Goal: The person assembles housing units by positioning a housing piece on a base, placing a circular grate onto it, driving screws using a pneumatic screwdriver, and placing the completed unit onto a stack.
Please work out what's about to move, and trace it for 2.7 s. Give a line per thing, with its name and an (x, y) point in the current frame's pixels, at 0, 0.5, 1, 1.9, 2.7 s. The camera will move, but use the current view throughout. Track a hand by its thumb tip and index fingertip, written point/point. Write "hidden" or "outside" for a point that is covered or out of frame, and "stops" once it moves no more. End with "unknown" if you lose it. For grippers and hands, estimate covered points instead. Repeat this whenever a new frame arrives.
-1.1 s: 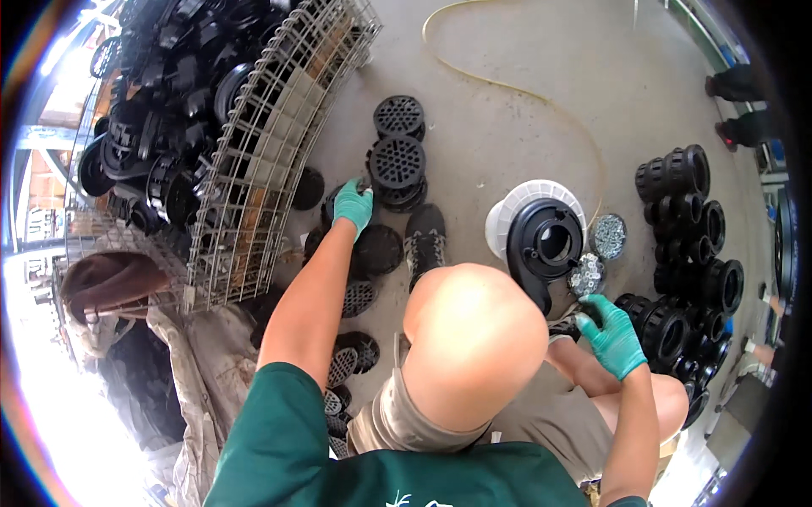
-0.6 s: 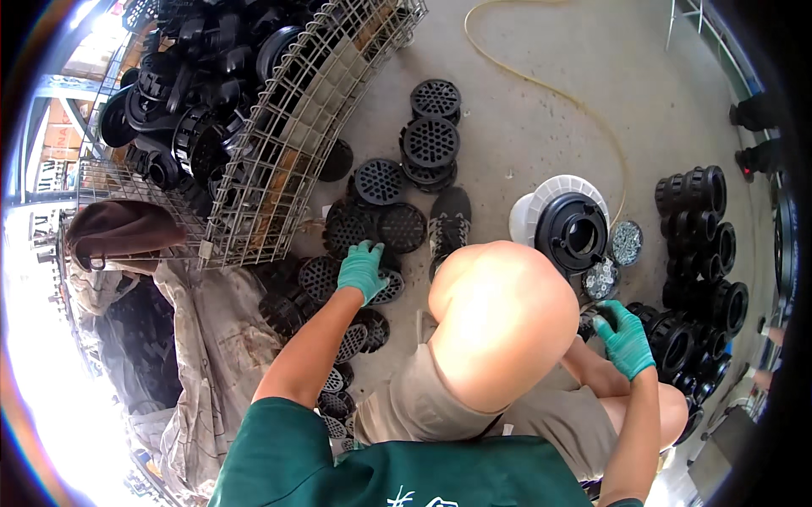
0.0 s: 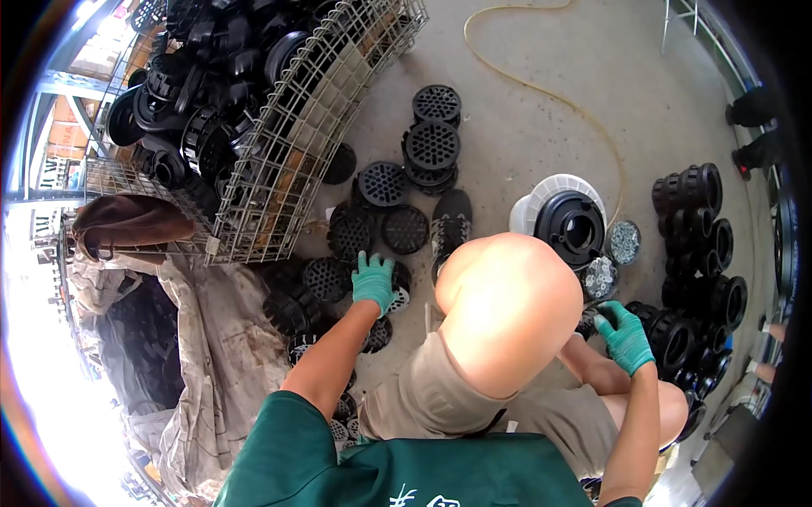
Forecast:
black round perforated grate: (392, 290) (397, 302) (399, 318) (383, 174) (385, 170)
left hand: (391, 291)/(385, 259) (402, 307)/(405, 268) (401, 316)/(415, 283) (370, 179)/(342, 178) (385, 228)/(388, 222)

